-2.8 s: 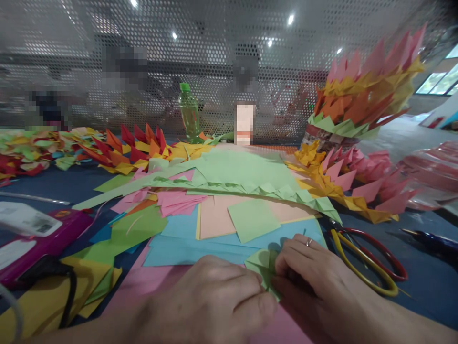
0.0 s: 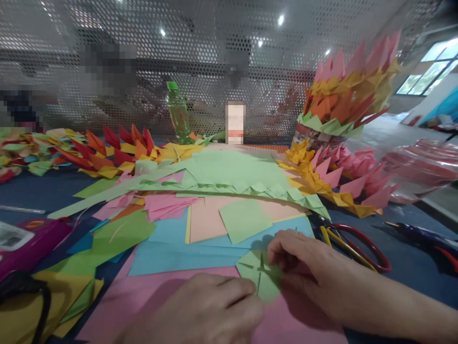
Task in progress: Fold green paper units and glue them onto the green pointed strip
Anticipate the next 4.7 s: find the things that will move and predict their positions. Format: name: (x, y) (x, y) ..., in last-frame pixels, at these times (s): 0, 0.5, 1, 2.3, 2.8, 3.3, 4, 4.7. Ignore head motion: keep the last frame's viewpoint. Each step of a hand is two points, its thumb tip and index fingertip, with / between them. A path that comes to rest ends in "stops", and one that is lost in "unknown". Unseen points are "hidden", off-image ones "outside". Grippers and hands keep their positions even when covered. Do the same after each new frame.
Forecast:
folded light green paper unit: (260, 274) (262, 273) (257, 270) (263, 273) (263, 272) (265, 274) (268, 272) (272, 274)
right hand: (288, 275)/(275, 272) (285, 270)/(269, 278) (276, 282)/(271, 292) (284, 283)/(269, 299) (286, 286)/(273, 305) (288, 292)/(281, 317) (292, 300)/(281, 318) (298, 297)/(303, 312)

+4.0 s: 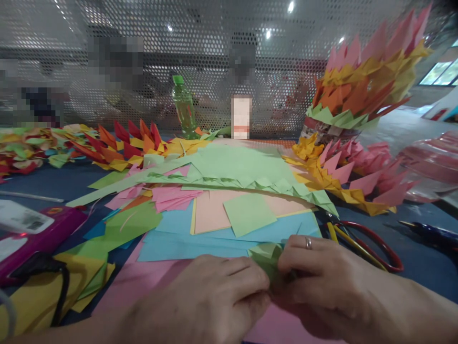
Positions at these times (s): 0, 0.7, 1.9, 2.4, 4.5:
left hand: (256, 303)/(258, 313) (253, 304)/(262, 319) (262, 309)/(267, 295) (258, 313)/(267, 296) (261, 315)/(269, 294)
right hand: (294, 294)/(283, 310) (300, 291)/(305, 306) (288, 272)/(278, 284) (293, 277)/(291, 302) (295, 265)/(291, 281)

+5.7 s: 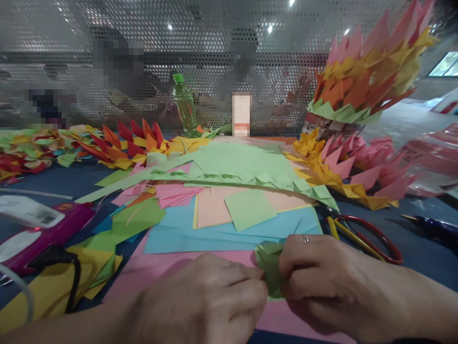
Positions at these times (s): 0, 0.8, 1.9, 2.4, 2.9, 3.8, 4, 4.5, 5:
folded light green paper unit: (271, 269) (275, 267) (278, 267) (282, 273) (282, 280) (269, 266) stops
left hand: (261, 322)/(254, 321) (268, 322)/(269, 326) (261, 320)/(260, 316) unknown
right hand: (296, 292)/(309, 323) (290, 306)/(302, 326) (285, 288)/(305, 311) (312, 270)/(272, 263) (305, 268)/(295, 282) (289, 274)/(284, 294) (291, 275)/(288, 295) (303, 281)/(293, 304) (300, 281)/(292, 304)

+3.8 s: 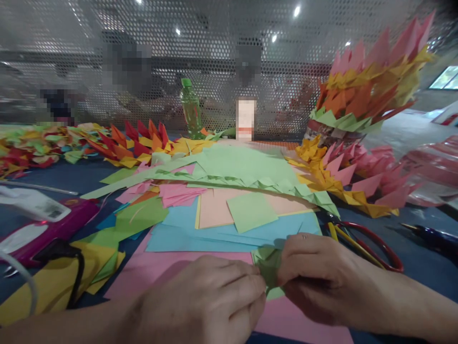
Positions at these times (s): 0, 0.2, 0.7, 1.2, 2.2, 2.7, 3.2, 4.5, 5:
folded light green paper unit: (270, 269) (270, 269) (271, 269) (271, 269) (274, 265) (275, 264) (276, 265) (283, 282) (265, 246)
left hand: (259, 306)/(263, 308) (265, 319)/(268, 315) (256, 310)/(265, 314) (265, 319)/(270, 315) (262, 313)/(267, 308) (262, 318)/(269, 308) (257, 313)/(264, 308) (270, 288)/(260, 269) (258, 234)/(254, 239)
right hand: (290, 278)/(285, 297) (291, 279)/(288, 299) (303, 286)/(294, 308) (301, 285)/(292, 308) (297, 292)/(295, 315) (290, 288)/(309, 314) (299, 279)/(316, 314) (285, 263)/(265, 262) (265, 231)/(273, 229)

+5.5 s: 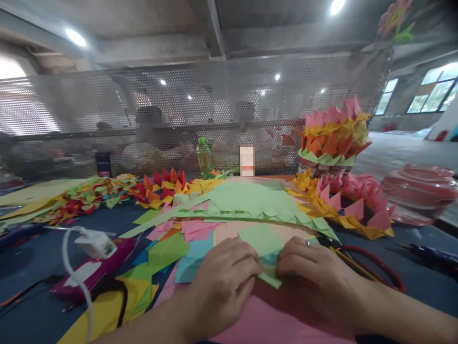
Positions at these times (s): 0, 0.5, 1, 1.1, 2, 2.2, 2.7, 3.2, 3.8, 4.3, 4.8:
folded light green paper unit: (270, 272) (271, 286) (270, 291) (269, 290) (271, 293) (271, 294) (274, 286) (273, 287) (273, 282) (269, 296) (271, 302)
left hand: (255, 269)/(266, 281) (264, 302)/(258, 315) (260, 298)/(250, 308) (260, 296)/(247, 307) (263, 300)/(261, 289) (263, 304)/(259, 304) (266, 288)/(262, 304) (269, 290)/(258, 311) (260, 289)/(257, 308) (263, 283)/(265, 296) (263, 297)/(265, 299)
right hand: (290, 278)/(281, 287) (282, 293)/(289, 311) (277, 293)/(285, 306) (280, 290)/(291, 301) (286, 298)/(285, 297) (280, 293)/(284, 295) (275, 288)/(284, 297) (272, 294)/(284, 308) (280, 288)/(283, 297) (281, 297)/(279, 295) (283, 300)/(278, 296)

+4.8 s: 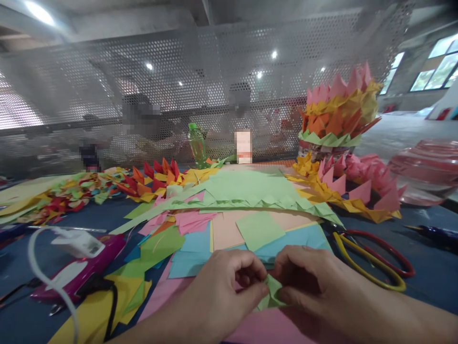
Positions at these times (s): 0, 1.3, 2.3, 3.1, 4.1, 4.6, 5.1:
left hand: (263, 289)/(266, 290) (262, 307)/(265, 288) (261, 286)/(268, 295) (255, 301)/(270, 323) (266, 310)/(275, 318) (263, 302)/(266, 313) (261, 295)/(262, 312)
right hand: (285, 291)/(280, 287) (294, 291)/(280, 293) (289, 286)/(284, 298) (286, 302)/(283, 314) (291, 302)/(299, 327) (290, 304)/(303, 324) (293, 293)/(298, 319)

